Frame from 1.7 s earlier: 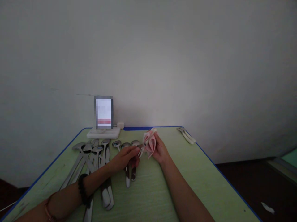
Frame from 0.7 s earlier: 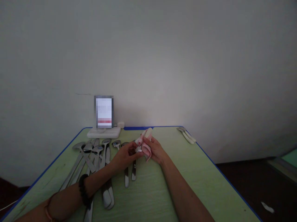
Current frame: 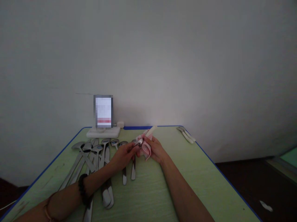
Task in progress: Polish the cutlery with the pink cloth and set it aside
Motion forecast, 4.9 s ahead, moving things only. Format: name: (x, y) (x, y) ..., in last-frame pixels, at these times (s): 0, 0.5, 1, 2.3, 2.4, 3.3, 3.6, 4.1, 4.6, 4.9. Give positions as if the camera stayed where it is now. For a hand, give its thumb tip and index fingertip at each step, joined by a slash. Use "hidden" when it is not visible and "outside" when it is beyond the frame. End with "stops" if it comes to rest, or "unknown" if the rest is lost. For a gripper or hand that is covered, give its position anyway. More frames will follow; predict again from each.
pink checked cloth: (145, 146) (142, 145) (144, 147) (142, 145) (142, 145) (141, 144) (141, 144) (142, 141) stops
left hand: (140, 146)/(138, 154) (138, 142)/(137, 152) (137, 142)/(136, 152) (138, 143)/(135, 155) (138, 143)/(135, 155) (138, 143)/(136, 156) (138, 143)/(136, 155) (137, 141)/(135, 150) (137, 141)/(136, 148) (137, 141)/(134, 151)

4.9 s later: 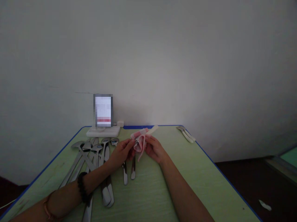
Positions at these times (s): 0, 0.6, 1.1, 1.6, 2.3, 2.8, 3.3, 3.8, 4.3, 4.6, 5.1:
left hand: (136, 140)/(134, 150) (137, 140)/(134, 150) (136, 141)/(135, 151) (136, 141)/(134, 150) (138, 143)/(136, 136) (135, 139)/(134, 136) stops

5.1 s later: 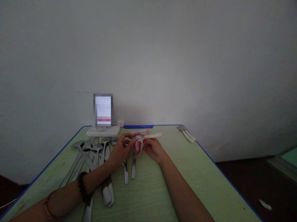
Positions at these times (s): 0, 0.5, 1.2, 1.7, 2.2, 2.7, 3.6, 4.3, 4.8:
fork with white handle: (145, 136) (145, 136) (147, 137) (144, 136) (144, 137) (144, 135) (146, 142) (146, 145) (142, 140)
pink checked cloth: (140, 141) (140, 141) (140, 142) (139, 142) (140, 142) (140, 141) (148, 141) stops
left hand: (136, 140)/(133, 137) (136, 140)/(133, 137) (134, 139)/(132, 142) (136, 142)/(136, 148) (134, 141)/(132, 148) (137, 143)/(135, 151) (139, 151)/(136, 157) (138, 153)/(134, 158) (134, 140)/(136, 140)
right hand: (143, 141)/(143, 137) (143, 142)/(143, 138) (144, 143)/(144, 139) (142, 141)/(142, 137) (143, 141)/(144, 138) (143, 137)/(142, 136) (155, 127)/(147, 130) (154, 129)/(151, 132) (154, 129)/(151, 132)

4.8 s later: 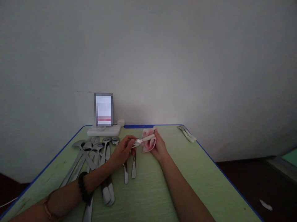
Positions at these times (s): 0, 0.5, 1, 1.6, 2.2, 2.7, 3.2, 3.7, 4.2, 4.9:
pink checked cloth: (149, 141) (148, 141) (144, 141) (143, 139) (141, 139) (141, 137) (142, 136) (146, 134) (148, 133) (147, 136)
left hand: (135, 139)/(137, 140) (139, 145)/(141, 143) (138, 143)/(136, 142) (134, 139)/(132, 137) (134, 138)/(131, 138) (139, 146)/(136, 143) (138, 145)/(136, 153) (138, 147)/(134, 154) (136, 144)/(134, 153) (139, 142)/(139, 147)
right hand: (155, 128)/(152, 132) (152, 128)/(148, 132) (143, 141)/(143, 137) (152, 138)/(150, 135) (143, 147)/(141, 137) (140, 141)/(141, 137) (140, 139)/(141, 137) (148, 131)/(146, 133) (149, 131)/(149, 130) (149, 136)/(149, 133)

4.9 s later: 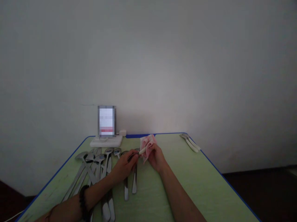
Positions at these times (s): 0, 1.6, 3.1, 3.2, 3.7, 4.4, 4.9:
fork with white handle: (141, 152) (142, 150) (145, 148) stops
pink checked cloth: (148, 147) (151, 145) (153, 145) (154, 145) (147, 147) (144, 151) (144, 151)
left hand: (139, 154)/(139, 158) (136, 151)/(139, 148) (135, 150)/(142, 147) (137, 151)/(141, 146) (142, 158)/(142, 165) (139, 160)/(138, 167) (141, 157)/(139, 167)
right hand: (149, 147)/(149, 143) (155, 139)/(149, 141) unknown

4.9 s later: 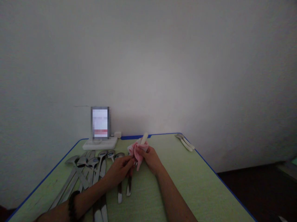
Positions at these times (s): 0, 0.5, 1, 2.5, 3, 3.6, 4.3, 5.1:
fork with white handle: (140, 149) (141, 151) (141, 151) (136, 153) (137, 156) (135, 148) (144, 152) (173, 143)
pink checked cloth: (138, 152) (145, 147) (144, 148) (145, 148) (145, 151) (150, 146) (143, 158) (143, 158)
left hand: (136, 158)/(133, 169) (135, 160)/(134, 171) (136, 159)/(133, 169) (133, 153)/(132, 163) (134, 157)/(136, 163) (129, 151)/(130, 158) (132, 154)/(135, 159) (136, 162)/(137, 166)
right hand: (137, 149)/(136, 149) (147, 141)/(144, 141) (147, 140)/(143, 141) (149, 140)/(145, 141) (145, 142)/(145, 141) (150, 140)/(148, 139) (150, 143)/(150, 149) (176, 148)/(172, 147)

